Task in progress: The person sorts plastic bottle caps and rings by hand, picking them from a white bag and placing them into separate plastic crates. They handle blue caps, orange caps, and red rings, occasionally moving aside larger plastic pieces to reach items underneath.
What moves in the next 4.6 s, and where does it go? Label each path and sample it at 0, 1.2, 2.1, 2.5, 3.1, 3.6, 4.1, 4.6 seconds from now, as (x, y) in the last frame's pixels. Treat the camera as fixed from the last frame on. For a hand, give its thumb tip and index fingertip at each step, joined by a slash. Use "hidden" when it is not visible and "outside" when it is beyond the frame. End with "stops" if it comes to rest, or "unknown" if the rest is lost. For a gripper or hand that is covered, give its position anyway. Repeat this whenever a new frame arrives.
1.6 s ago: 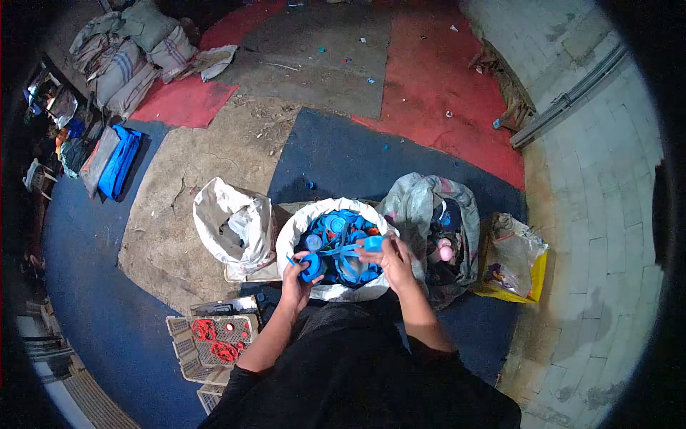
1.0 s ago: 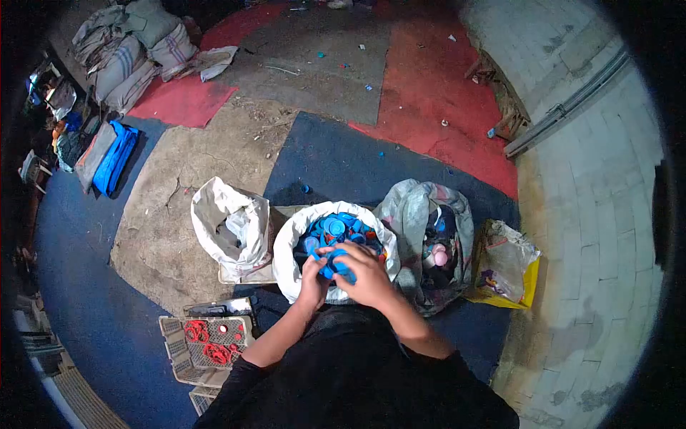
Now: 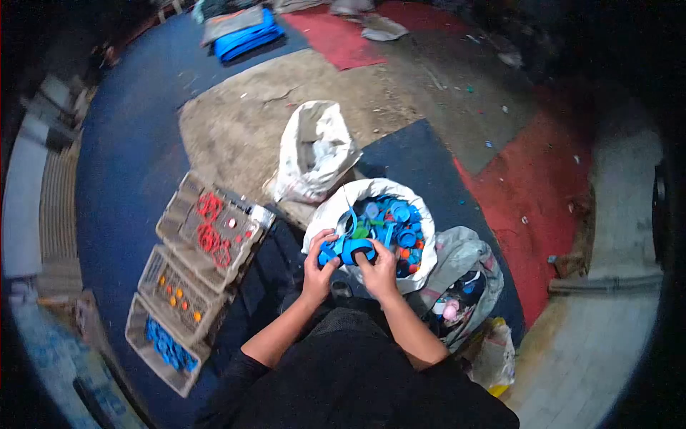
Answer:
bunch of blue plastic caps: (344, 251) (209, 428) (140, 378) hidden hidden hidden hidden hidden
blue cap with strap: (362, 253) (203, 423) hidden hidden hidden hidden hidden hidden
left hand: (339, 261)/(337, 239) outside (135, 396)/(145, 387) (158, 402)/(165, 395) (184, 378)/(193, 377) (249, 356)/(256, 354) (285, 283)/(289, 280) (343, 256)/(353, 251)
right hand: (357, 253)/(359, 243) (202, 425)/(201, 423) (134, 373)/(141, 361) (199, 367)/(204, 360) (300, 421)/(301, 419) (351, 386)/(356, 382) (392, 288)/(404, 282) (394, 236)/(411, 231)

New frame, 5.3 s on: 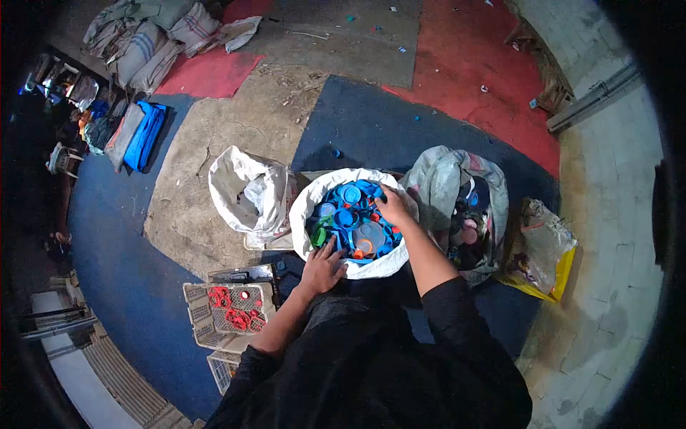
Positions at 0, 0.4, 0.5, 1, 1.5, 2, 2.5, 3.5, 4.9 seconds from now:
handful of blue plastic caps: hidden (368, 218) (377, 221) (389, 228) (339, 243) (298, 255) (301, 259) (305, 263) (307, 259)
left hand: (345, 267)/(343, 251) (345, 268)/(342, 250) (345, 268)/(343, 250) (344, 265)/(341, 248) (324, 228)/(344, 232) (288, 245)/(302, 237) (291, 248)/(305, 241) (299, 249)/(313, 244) (298, 246)/(315, 243)
right hand: (375, 197)/(380, 185) (364, 225)/(374, 210) (370, 231)/(382, 211) (384, 240)/(398, 214) (334, 260)/(341, 242) (357, 249)/(367, 245) (332, 246)/(327, 229) (343, 239)/(338, 235) (367, 237)/(370, 215)

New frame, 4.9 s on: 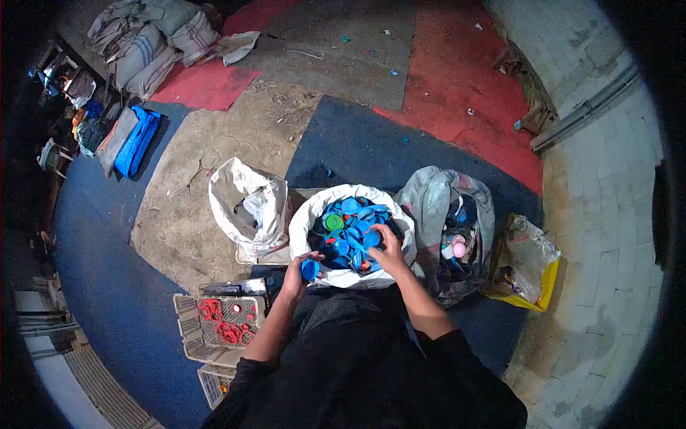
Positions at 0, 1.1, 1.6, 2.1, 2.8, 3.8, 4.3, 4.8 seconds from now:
handful of blue plastic caps: (310, 269) (335, 263) (316, 269) (313, 276) (312, 276) (325, 255) (303, 273) (306, 271)
left hand: (302, 257)/(317, 254) (330, 251)/(336, 249) (309, 259)/(313, 257) (306, 265)/(310, 262) (308, 265)/(312, 262) (325, 262)/(324, 245) (302, 278)/(303, 262) (310, 274)/(306, 260)
right hand: (369, 248)/(371, 228) (343, 276)/(338, 264) (362, 240)/(366, 241) (357, 256)/(354, 238) (355, 262)/(358, 241) (344, 260)/(351, 233) (348, 248)/(348, 238) (352, 249)/(358, 238)

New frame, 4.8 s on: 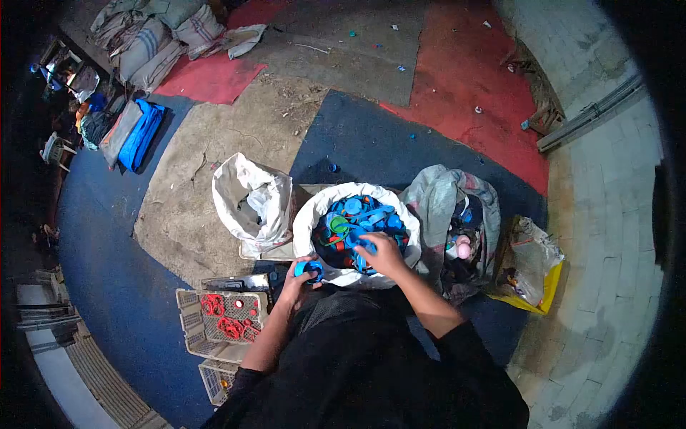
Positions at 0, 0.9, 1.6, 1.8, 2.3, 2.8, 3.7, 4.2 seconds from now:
handful of blue plastic caps: (310, 270) (354, 255) (323, 272) (307, 281) (294, 290) (302, 291) (312, 272) (333, 264)
left hand: (313, 274)/(310, 259) (341, 246)/(352, 241) (328, 276)/(324, 259) (308, 284)/(307, 269) (294, 291)/(289, 278) (303, 293)/(296, 281) (314, 275)/(308, 262) (324, 261)/(327, 252)
right hand: (357, 249)/(363, 238) (387, 252)/(383, 233) (359, 272)/(358, 262) (370, 255)/(373, 251) (354, 252)/(358, 247) (354, 229)/(353, 218) (363, 238)/(366, 231) (367, 254)/(371, 251)

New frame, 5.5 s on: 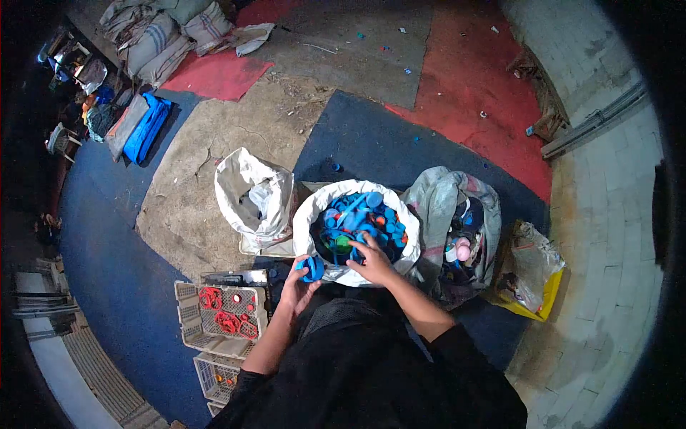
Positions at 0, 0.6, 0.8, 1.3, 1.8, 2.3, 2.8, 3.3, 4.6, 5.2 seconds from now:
handful of blue plastic caps: (311, 268) (307, 268) (306, 268) (308, 268) (324, 257) (345, 247) (346, 254) (313, 270) (306, 272) (340, 242)
blue cap with long strap: (373, 199) (373, 199) (373, 199) (377, 216) (395, 229) (398, 244) (358, 256) (316, 270) (308, 271) (337, 244)
left hand: (306, 268)/(307, 257) (300, 267)/(302, 258) (300, 268)/(301, 258) (303, 268)/(304, 258) (314, 254)/(317, 245) (334, 242)/(339, 236) (350, 255)/(346, 243) (310, 268)/(310, 258) (304, 269)/(305, 260) (336, 236)/(336, 228)
right hand: (350, 262)/(352, 242) (348, 231)/(346, 212) (342, 248)/(339, 226) (370, 222)/(374, 213) (404, 227)/(398, 227) (391, 256)/(392, 249) (364, 275)/(358, 261) (382, 266)/(379, 253) (362, 235)/(374, 240) (348, 256)/(353, 239)

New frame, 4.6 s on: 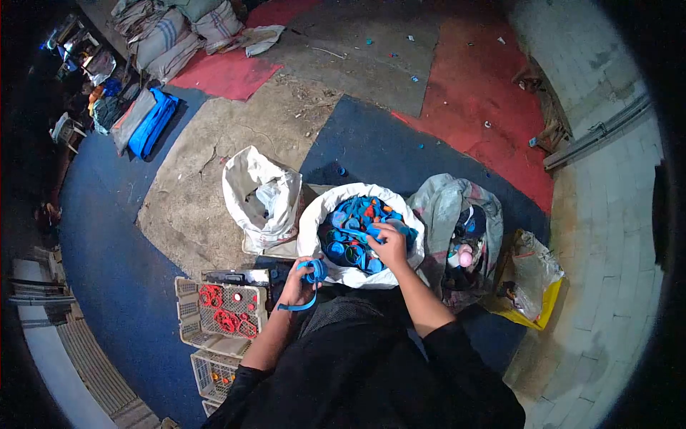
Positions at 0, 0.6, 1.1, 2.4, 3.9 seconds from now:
handful of blue plastic caps: (313, 271) (349, 242) (353, 242) (322, 348) outside
blue cap with long strap: (316, 269) (347, 244) (355, 244) (323, 348) outside
left hand: (311, 268)/(312, 259) (345, 236)/(345, 229) (349, 245)/(347, 232) (317, 353)/(305, 340) outside
right hand: (369, 237)/(381, 242) (358, 255)/(364, 238) (363, 244)/(363, 242) (326, 342)/(315, 327) outside

